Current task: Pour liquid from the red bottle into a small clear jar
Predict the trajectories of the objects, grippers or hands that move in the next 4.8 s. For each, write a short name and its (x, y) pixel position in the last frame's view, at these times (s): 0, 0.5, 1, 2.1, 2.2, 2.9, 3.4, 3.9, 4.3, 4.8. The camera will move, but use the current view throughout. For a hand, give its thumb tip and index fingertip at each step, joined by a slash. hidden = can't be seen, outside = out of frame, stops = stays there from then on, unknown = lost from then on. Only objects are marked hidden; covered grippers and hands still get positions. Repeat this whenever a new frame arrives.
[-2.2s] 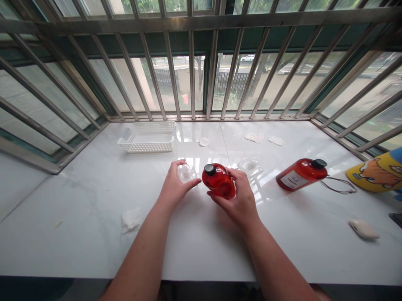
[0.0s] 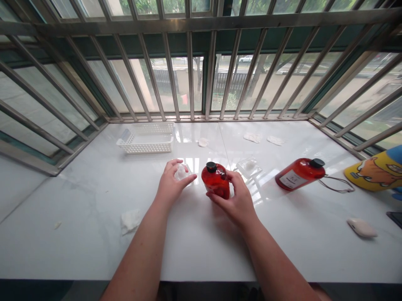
red bottle with black cap: (215, 181) (210, 187) (213, 197) (304, 197) (304, 196) (315, 196) stops
small clear glass jar: (182, 173) (182, 175) hidden (208, 183) (219, 187) (268, 204) stops
left hand: (195, 175)/(187, 174) (202, 187)/(188, 166) (204, 196)/(204, 187) (217, 192)/(207, 169) (227, 197)/(217, 172) (210, 216)/(207, 196) (156, 212)/(155, 205) (216, 152)/(213, 144) (203, 156)/(198, 153) (176, 183)/(177, 176)
right hand: (209, 192)/(220, 173) (205, 202)/(212, 177) (208, 216)/(214, 184) (291, 195)/(312, 186) (292, 195)/(313, 186) unknown

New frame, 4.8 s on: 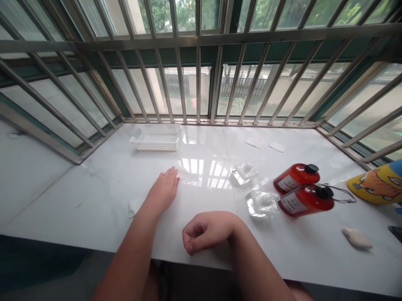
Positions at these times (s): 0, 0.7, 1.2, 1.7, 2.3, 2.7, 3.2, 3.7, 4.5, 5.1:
small white wipe: hidden hidden (200, 205) (201, 200) (192, 189) (187, 182) hidden hidden (166, 185) (177, 165)
left hand: (178, 179)/(180, 173) (205, 194)/(209, 186) (200, 204)/(198, 209) (200, 214)/(205, 219) (188, 192)/(193, 185) (188, 197)/(193, 191) (212, 205)/(225, 200) (162, 181)/(164, 179) (170, 193)/(174, 193) (188, 175)/(185, 164)
right hand: (187, 258)/(191, 256) (212, 293)/(195, 268) (212, 293)/(194, 260) (213, 293)/(193, 259) (211, 291)/(194, 257) (219, 299)/(193, 264) (226, 297)/(198, 265) (216, 295)/(194, 262) (209, 300)/(191, 265) (207, 300)/(191, 265)

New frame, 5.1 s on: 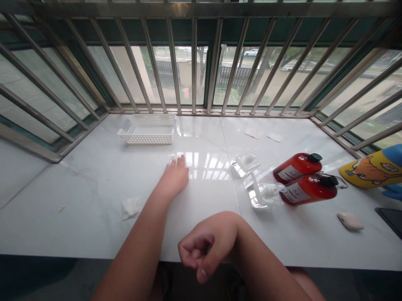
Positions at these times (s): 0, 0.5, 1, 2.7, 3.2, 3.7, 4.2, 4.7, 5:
small clear glass jar: (245, 166) (245, 166) (245, 166) (245, 166) (245, 166) (245, 166) (222, 171) (196, 177) (187, 180)
small white wipe: (175, 159) (215, 198) hidden (197, 192) (155, 188) (118, 184) stops
left hand: (186, 169)/(181, 158) (210, 201)/(219, 194) (167, 166)/(166, 154) (195, 200)/(203, 194) (138, 174)/(135, 168) (211, 197)/(210, 196) (185, 183)/(184, 181) (191, 189)/(178, 163) (191, 187)/(182, 164)
right hand: outside/(197, 267) outside/(196, 283) outside/(193, 277) outside/(188, 275) outside/(188, 273) unknown

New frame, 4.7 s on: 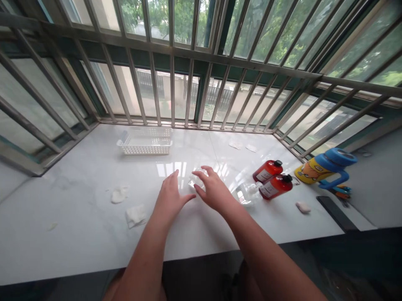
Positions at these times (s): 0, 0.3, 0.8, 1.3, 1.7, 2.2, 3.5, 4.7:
red bottle with black cap: (276, 186) (276, 186) (276, 186) (276, 186) (276, 186) (272, 188) (263, 161) (263, 161)
red bottle with black cap: (268, 171) (268, 171) (252, 166) (210, 187) (210, 187) (210, 187) (187, 191) (207, 184)
small clear glass jar: (247, 194) (247, 194) (247, 194) (247, 194) (241, 189) (229, 164) stops
small clear glass jar: (197, 182) (189, 186) (187, 183) (180, 182) (180, 181) (180, 181) (186, 173) (186, 173)
left hand: (192, 193)/(179, 171) (192, 192)/(183, 171) (190, 190)/(180, 171) (184, 188)/(172, 171) (183, 187)/(172, 171) (183, 187)/(172, 172) (177, 183)/(173, 170) (221, 188)/(215, 168)
right hand: (199, 184)/(196, 173) (245, 168)/(245, 163) (252, 159)/(259, 157) (234, 181)/(233, 164) (252, 194)/(237, 180) (260, 174)/(263, 161) (186, 207)/(193, 180) (205, 197)/(208, 178)

